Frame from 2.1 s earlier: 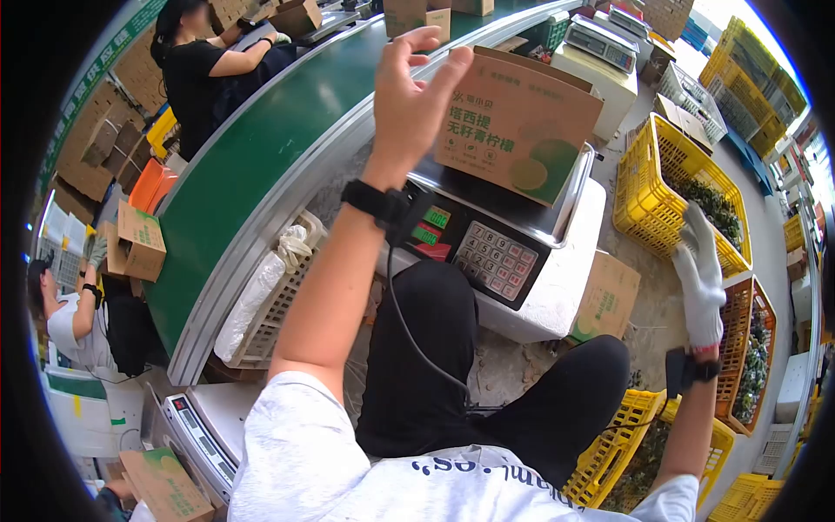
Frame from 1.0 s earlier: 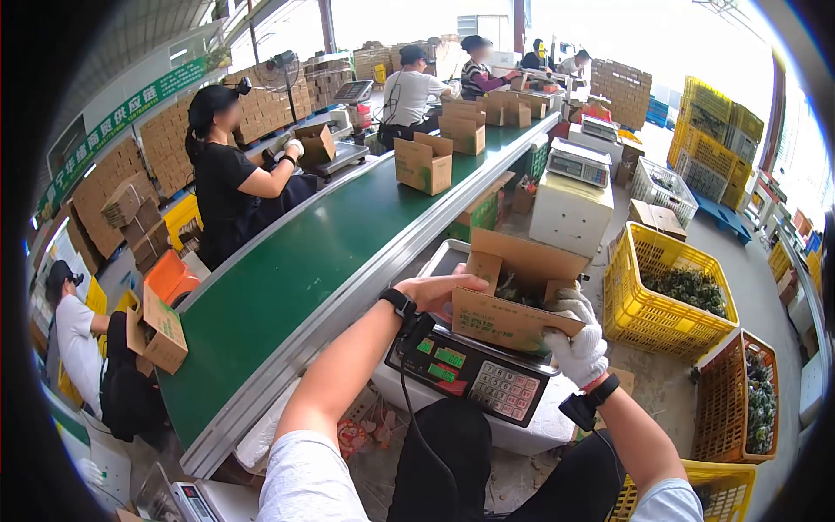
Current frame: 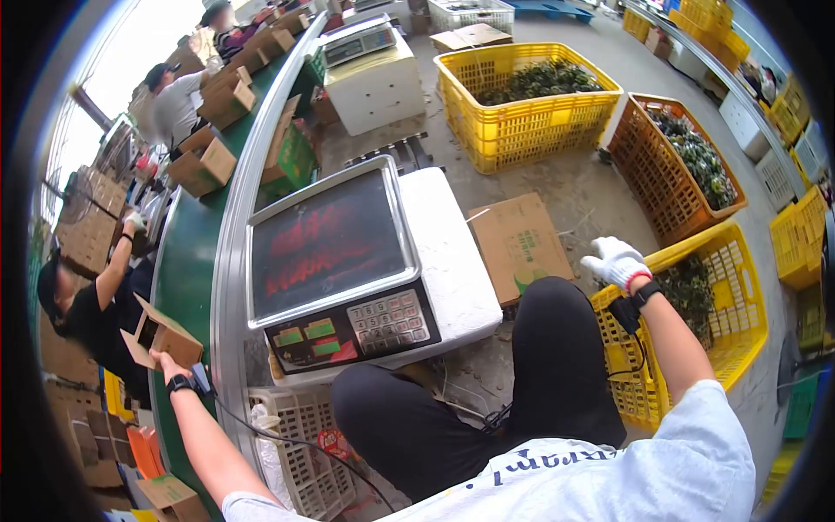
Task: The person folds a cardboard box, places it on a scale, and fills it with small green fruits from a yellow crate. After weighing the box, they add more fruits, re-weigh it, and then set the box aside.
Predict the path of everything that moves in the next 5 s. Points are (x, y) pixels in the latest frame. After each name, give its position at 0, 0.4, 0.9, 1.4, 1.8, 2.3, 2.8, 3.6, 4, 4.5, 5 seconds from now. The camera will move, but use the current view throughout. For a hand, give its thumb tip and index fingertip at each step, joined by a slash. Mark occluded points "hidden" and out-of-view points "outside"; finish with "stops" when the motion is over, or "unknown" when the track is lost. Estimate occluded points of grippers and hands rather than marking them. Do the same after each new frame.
brown cardboard box with green lime print: (519, 245) (521, 239) (534, 199) (640, 249) (628, 276) (656, 279) (647, 311) (661, 352) (648, 344) (734, 295) (675, 304)
left hand: (149, 346)/(172, 355) (154, 377)/(164, 388) (435, 240)/(402, 200) (591, 208)/(540, 183) (599, 269)/(533, 214) (620, 302)/(578, 213) (604, 328)/(544, 239) (614, 453)/(624, 357) (596, 400)/(640, 330) (718, 298)/(719, 253) (674, 301)/(658, 271)
right hand: (585, 261)/(596, 248) (547, 266)/(561, 266) (571, 219)/(574, 202) (696, 296)/(694, 269) (683, 282)/(680, 250) (686, 258)/(673, 240) (710, 302)/(708, 261) (667, 312)/(700, 270) (719, 319)/(705, 280) (691, 329)/(691, 349) (675, 332)/(676, 336)

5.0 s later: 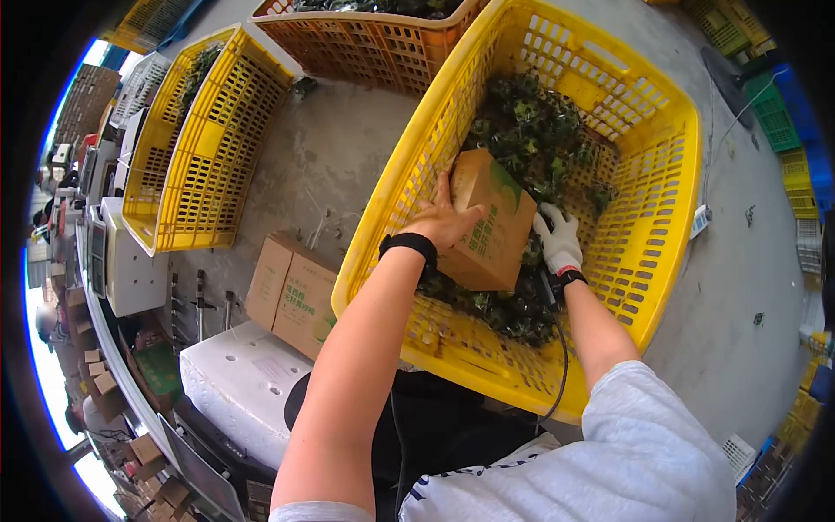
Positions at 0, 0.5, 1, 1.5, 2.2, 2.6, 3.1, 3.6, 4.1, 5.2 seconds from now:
brown cardboard box with green lime print: (485, 219) (480, 232) (476, 233) (472, 235) (208, 514) outside (198, 521) stops
left hand: (483, 212)/(436, 178) (471, 219)/(419, 202) unknown
right hand: (537, 216)/(548, 207) (532, 225)/(521, 221) (548, 251)/(570, 256) (534, 230)/(522, 242) unknown

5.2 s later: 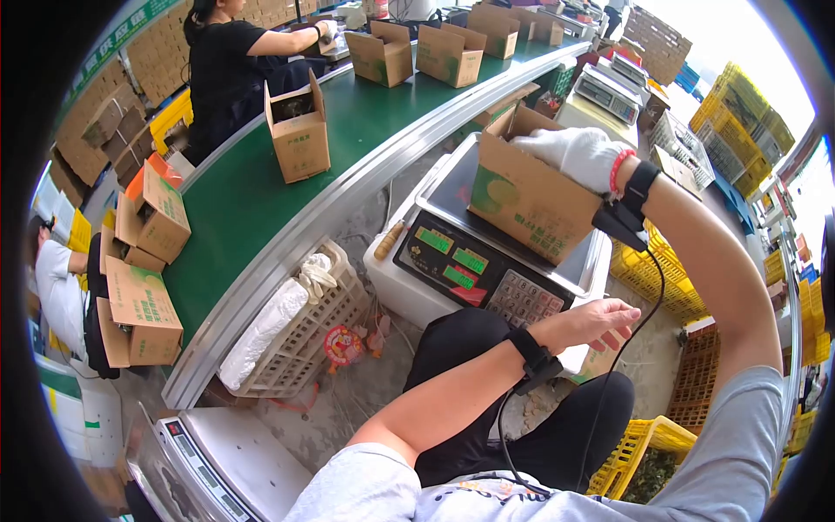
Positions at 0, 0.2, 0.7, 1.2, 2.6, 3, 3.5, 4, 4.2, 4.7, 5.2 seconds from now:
small green fruit in clear wrap: hidden hidden (723, 205) (679, 485) hidden hidden hidden hidden hidden hidden hidden
small green fruit in clear wrap: hidden hidden hidden hidden (550, 112) (661, 153) (726, 400) (685, 472) (649, 501) hidden hidden
left hand: (637, 309)/(632, 325) (636, 308)/(632, 322) (632, 304)/(628, 318) (641, 326)/(633, 338) (632, 312)/(633, 318) (633, 310)/(629, 321) (639, 323)/(630, 334) (629, 319)/(626, 326) (626, 311)/(620, 319) (583, 283)/(573, 285) (576, 280)/(567, 281)
right hand: (547, 168)/(517, 148) (557, 164)/(526, 144) (721, 243)/(723, 187) (671, 494)/(686, 471) (579, 115)/(580, 104) (694, 163)/(686, 158) (743, 398)/(742, 401) (695, 470)/(696, 473) (662, 502)/(661, 500) (605, 501)/(610, 497) (631, 486)/(629, 483)

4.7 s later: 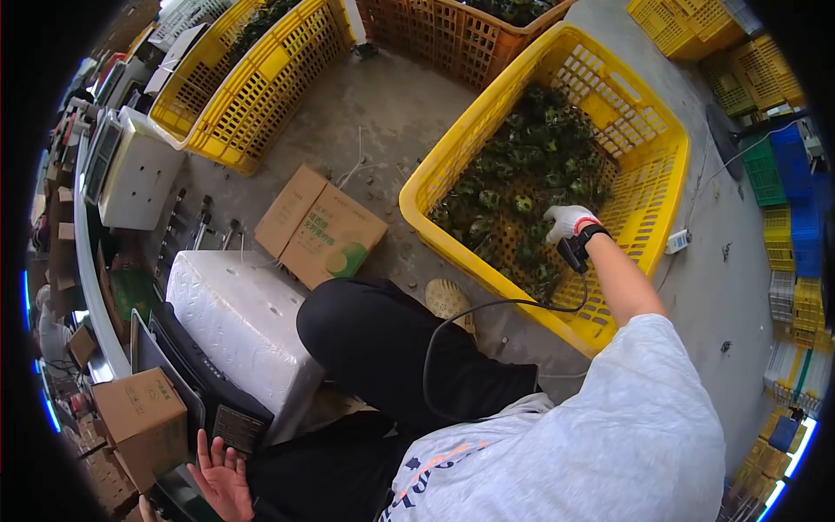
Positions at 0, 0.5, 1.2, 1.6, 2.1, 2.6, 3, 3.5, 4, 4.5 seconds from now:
brown cardboard box with green lime print: (141, 424) (141, 424) (141, 424) (141, 424) (141, 424) (141, 424) (141, 424) (149, 436) (143, 436) outside
left hand: (188, 462)/(197, 428) (189, 458)/(197, 426) (194, 469)/(199, 435) (197, 482)/(201, 450) (201, 483)/(204, 450) outside/(202, 521) (164, 521)/(161, 502) (145, 448)/(145, 427) (139, 448)/(153, 424) outside/(206, 521)
right hand: (550, 240)/(550, 218) (543, 193)/(539, 189) unknown

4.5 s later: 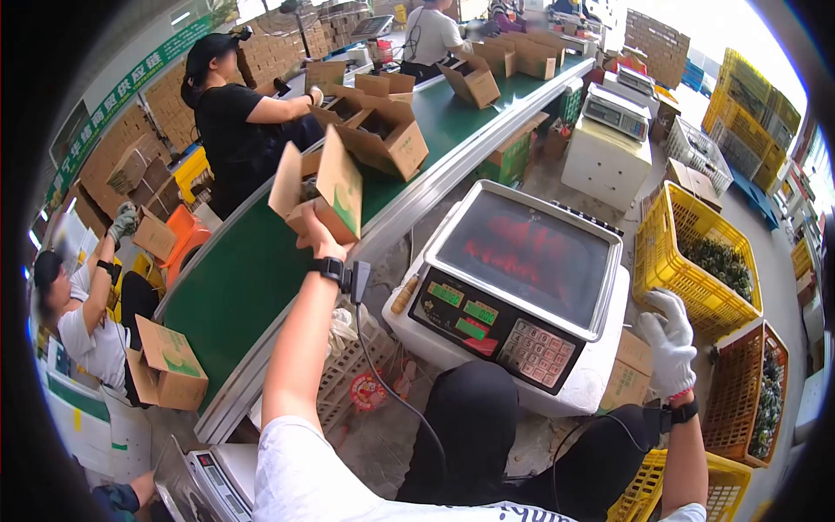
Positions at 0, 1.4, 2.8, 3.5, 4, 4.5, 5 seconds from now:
brown cardboard box with green lime print: (626, 371) (686, 334) (659, 345) (665, 353) (675, 353) (682, 508) (657, 497)
left hand: (310, 198)/(316, 219) (697, 325)/(673, 271) (655, 339)/(670, 290) (685, 377)/(694, 339) (697, 379)/(722, 329) (703, 498)/(697, 470) (672, 504)/(659, 477)
right hand: (647, 320)/(652, 299) (710, 392)/(712, 380) (713, 388)/(721, 366) (709, 356)/(715, 338) (740, 422)/(736, 410) outside (683, 513)/(678, 518)

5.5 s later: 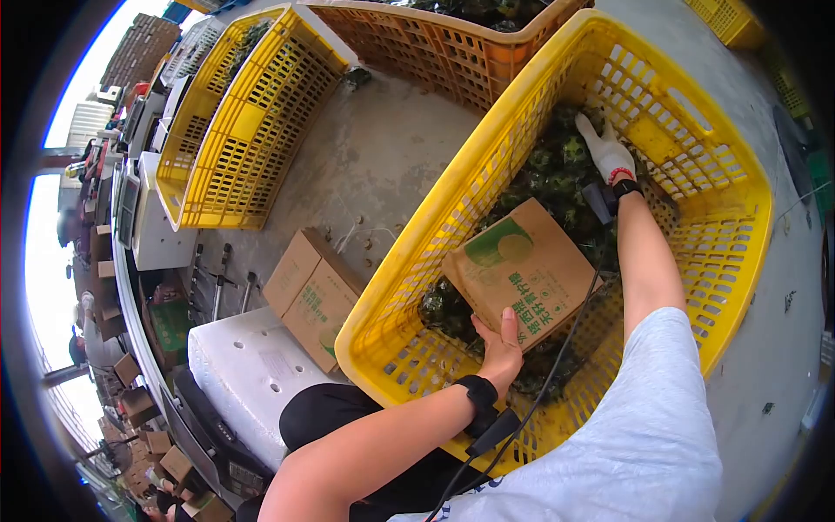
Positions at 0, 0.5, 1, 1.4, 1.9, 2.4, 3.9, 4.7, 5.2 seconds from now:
brown cardboard box with green lime print: (522, 275) (523, 271) (541, 298) (420, 466) (143, 455) (157, 437) (163, 476) stops
bunch of wrapped green fruits: hidden hidden hidden hidden hidden (112, 458) (123, 435) (608, 346) hidden
left hand: (505, 307)/(471, 311) (500, 291)/(477, 305) (525, 337)/(478, 320) (350, 484)/(422, 423) (174, 500)/(167, 470) (180, 474)/(173, 439) (175, 496)/(186, 495) (220, 512)/(223, 503) outside
right hand: (580, 123)/(610, 119) (553, 198)/(560, 185) (610, 190)/(574, 205) unknown

